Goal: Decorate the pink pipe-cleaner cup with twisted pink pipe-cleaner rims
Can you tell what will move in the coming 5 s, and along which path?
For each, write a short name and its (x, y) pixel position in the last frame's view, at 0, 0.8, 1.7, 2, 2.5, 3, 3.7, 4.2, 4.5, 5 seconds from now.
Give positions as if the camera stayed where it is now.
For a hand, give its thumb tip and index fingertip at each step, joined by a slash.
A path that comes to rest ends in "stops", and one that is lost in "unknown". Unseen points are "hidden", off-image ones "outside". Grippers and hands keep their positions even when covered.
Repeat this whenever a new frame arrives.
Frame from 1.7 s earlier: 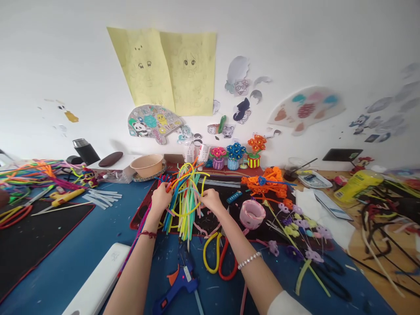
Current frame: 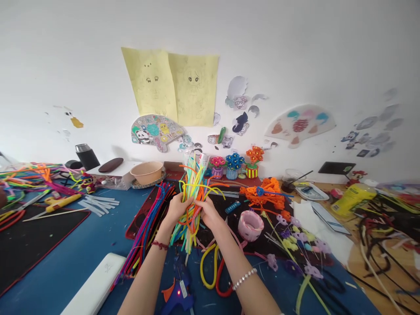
bundle of multicolored pipe cleaners: (192, 205) (193, 205) (192, 202) (193, 203) (194, 203) (191, 205) (184, 214) (186, 210) (190, 215) (190, 215)
long pink pipe cleaner: hidden hidden hidden hidden hidden hidden hidden (226, 187) (261, 277) (239, 237)
right hand: (193, 200)/(196, 193) (196, 194)/(196, 195) (191, 196)/(193, 191) (193, 197)/(194, 192) (193, 198)/(194, 193) (196, 196)/(195, 194) (182, 178)/(182, 186) (242, 150)/(240, 160) (246, 225)/(253, 240) (227, 246)/(222, 244)

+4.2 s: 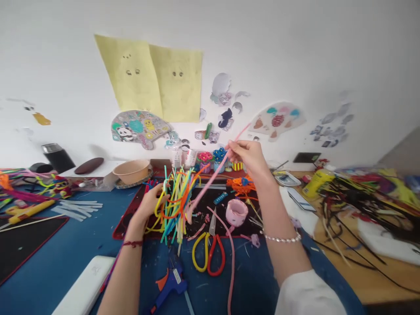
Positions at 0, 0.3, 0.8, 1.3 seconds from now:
long pink pipe cleaner: (213, 178) (247, 255) (227, 223) (227, 223)
left hand: (169, 191)/(166, 187) (157, 191)/(151, 191) (181, 213)/(177, 221) (223, 268)/(227, 270)
right hand: (226, 142)/(225, 152) (233, 212)/(240, 225) (217, 233)/(212, 232) (223, 268)/(216, 264)

